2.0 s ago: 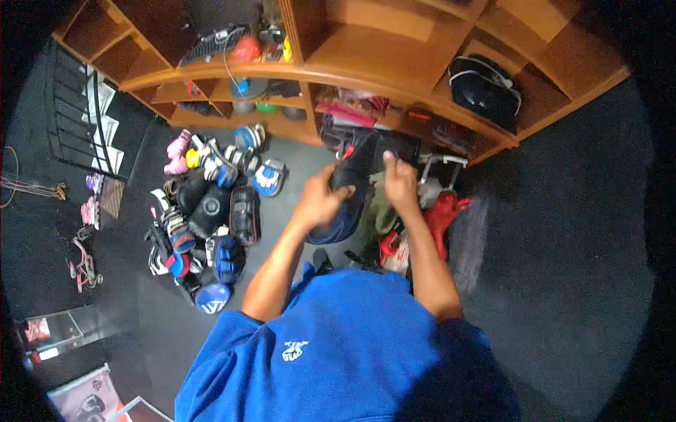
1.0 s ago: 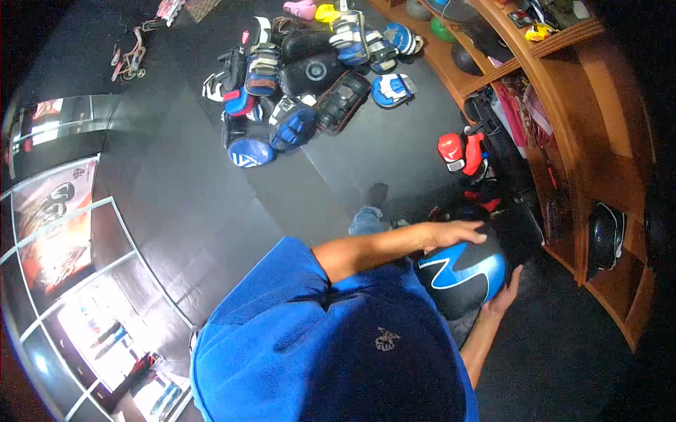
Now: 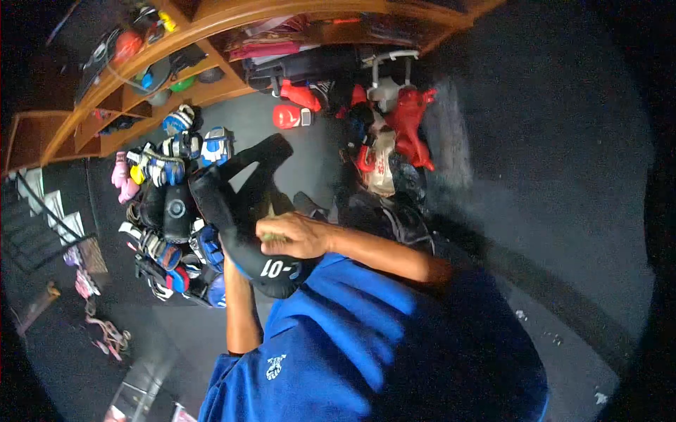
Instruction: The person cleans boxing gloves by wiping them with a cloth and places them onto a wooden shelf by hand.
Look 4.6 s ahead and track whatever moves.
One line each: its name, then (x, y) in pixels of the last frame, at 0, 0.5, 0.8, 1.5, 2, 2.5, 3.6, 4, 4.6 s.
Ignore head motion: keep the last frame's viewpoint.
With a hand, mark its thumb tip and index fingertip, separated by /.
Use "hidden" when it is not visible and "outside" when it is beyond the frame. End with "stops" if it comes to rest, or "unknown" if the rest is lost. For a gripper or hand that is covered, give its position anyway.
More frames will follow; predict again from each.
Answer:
black and blue boxing glove: (248, 232) (227, 228) (238, 221) (265, 215) (282, 218) (289, 244) (308, 181) (299, 180) (268, 186)
green cloth: (275, 216) (299, 222) (316, 177) (345, 149) (319, 187) (333, 179) (376, 165) (381, 172) (334, 174)
left hand: (222, 219)/(242, 215) (223, 214)/(245, 211) (225, 193)/(248, 192) (217, 183)/(243, 177) (257, 211)/(251, 178) (286, 243)/(271, 198) (266, 184)/(278, 147) (295, 183)/(269, 155) (270, 192)/(247, 171)
right hand: (263, 254)/(265, 241) (297, 215)/(292, 241) (274, 248)/(263, 204) (275, 256)/(276, 200) (317, 175)/(291, 139) (271, 131)/(269, 129) (402, 99)/(388, 84) (303, 176)/(309, 136) (287, 205)/(271, 182)

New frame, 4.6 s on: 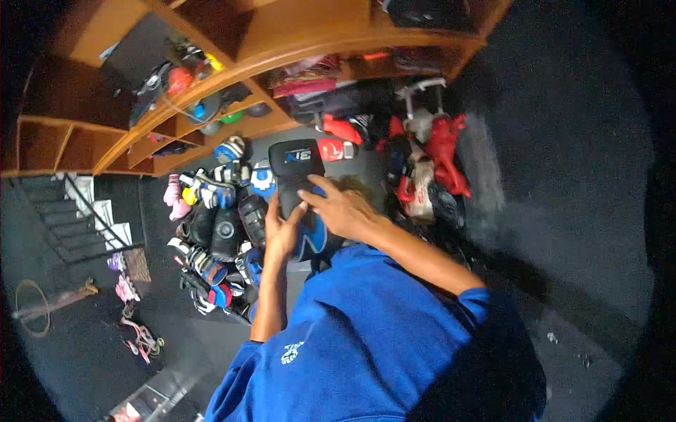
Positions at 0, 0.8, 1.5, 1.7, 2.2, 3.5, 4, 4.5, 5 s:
black and blue boxing glove: (302, 200) (341, 60) hidden hidden hidden hidden hidden hidden hidden
green cloth: (357, 190) (377, 191) outside outside outside hidden hidden hidden hidden
left hand: (304, 206)/(286, 188) (232, 32)/(284, 26) unknown
right hand: (317, 216)/(304, 196) (379, 162)/(468, 95) unknown

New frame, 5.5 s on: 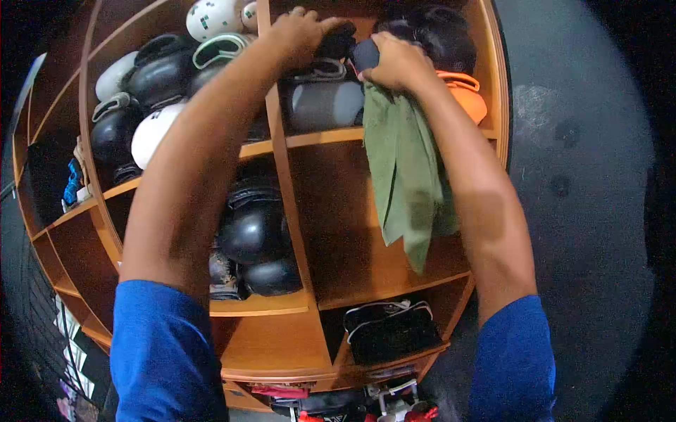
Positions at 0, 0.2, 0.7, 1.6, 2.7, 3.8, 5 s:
green cloth: (408, 169) (404, 178) (424, 344) outside outside (282, 402) hidden
left hand: (311, 42)/(343, 20) (311, 45)/(344, 14) (327, 221)/(363, 191) outside outside outside outside
right hand: (365, 74)/(379, 37) (374, 77)/(392, 36) (446, 324)/(443, 311) outside outside outside/(252, 419) (237, 415)/(231, 408)

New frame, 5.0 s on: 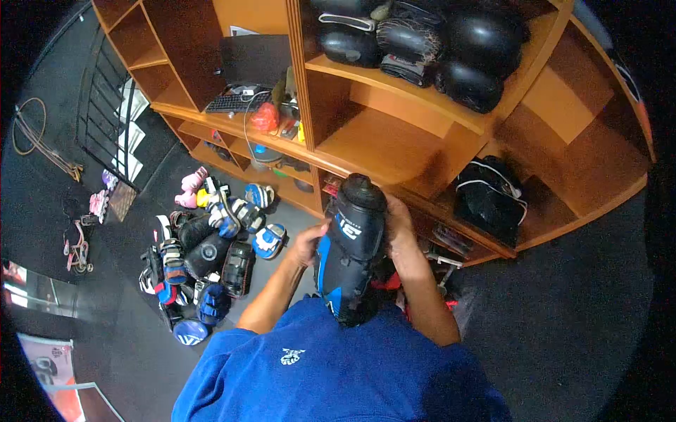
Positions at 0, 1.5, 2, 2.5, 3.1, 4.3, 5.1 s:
green cloth: hidden (407, 205) (394, 206) (381, 238) (363, 266) (415, 269) (386, 277)
worn black and blue boxing glove: (351, 251) (415, 191) (353, 224) (316, 170) (319, 204) (367, 241) (380, 214)
left hand: (326, 223)/(348, 222) (349, 228)/(356, 207) (353, 193)/(352, 177) (302, 150)/(307, 147) (291, 170)/(303, 175) (325, 171)/(347, 177) (392, 227)/(384, 174)
right hand: (368, 206)/(360, 195) (471, 101)/(461, 120) (354, 216)/(336, 187) (356, 216)/(340, 195) (362, 188)/(323, 191) (393, 240)/(387, 199) (401, 219)/(395, 197)

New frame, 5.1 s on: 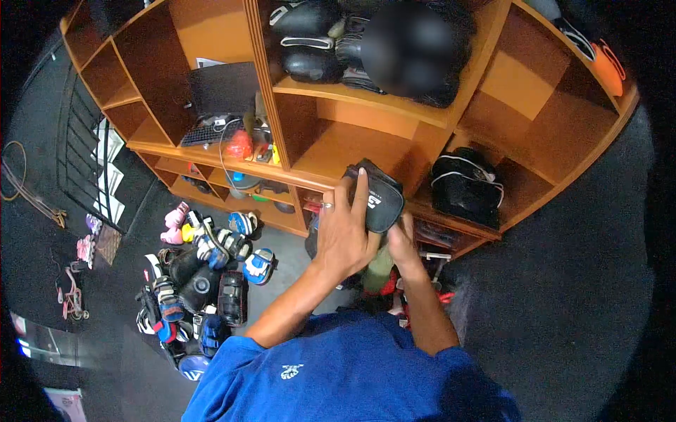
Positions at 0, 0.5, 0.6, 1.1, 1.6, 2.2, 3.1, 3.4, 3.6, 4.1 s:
green cloth: (378, 269) (389, 259) (388, 257) (396, 219) (385, 246) (471, 324) hidden (576, 24) stops
worn black and blue boxing glove: (361, 211) (363, 215) (350, 222) (310, 208) (309, 221) (427, 242) hidden hidden hidden hidden
left hand: (375, 220)/(359, 173) (346, 204)/(321, 160) (341, 225)/(338, 194) (306, 200)/(294, 191) (292, 201)/(300, 187) (433, 210)/(449, 207) unknown
right hand: (382, 213)/(373, 195) (405, 201)/(392, 187) (400, 197)/(386, 186) (438, 171)/(415, 164) (392, 227)/(396, 189) (498, 254)/(502, 205) unknown

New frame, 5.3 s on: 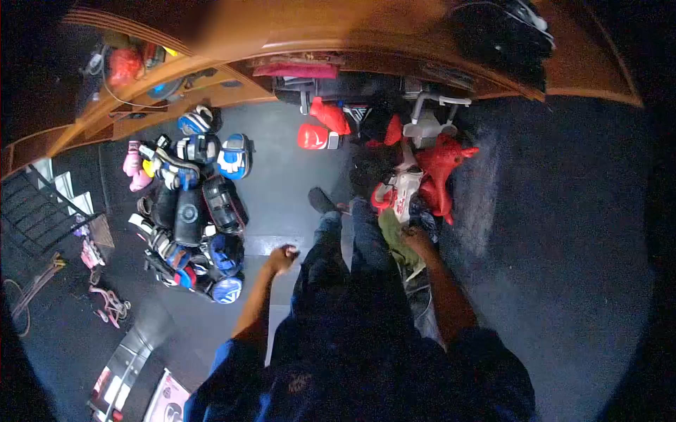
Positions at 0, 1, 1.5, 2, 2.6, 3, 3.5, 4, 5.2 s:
green cloth: (396, 234) (384, 173) (391, 226) (370, 281) (364, 278) (361, 332) (313, 383) outside outside
red boxing glove: (330, 115) (330, 115) (337, 142) (360, 221) (337, 245) (302, 320) (312, 380) (253, 412) outside
left hand: (298, 253)/(294, 247) (337, 179)/(326, 161) (338, 151)/(334, 136) (362, 219)/(355, 215) (339, 253)/(339, 237) (304, 338)/(308, 320) (308, 397)/(312, 378) (257, 413)/(257, 404) outside
right hand: (399, 232)/(403, 231) (376, 193)/(374, 177) (381, 233)/(384, 225) (374, 279)/(372, 276) (355, 278)/(364, 270) (367, 341)/(355, 323) (341, 381)/(343, 378) outside outside

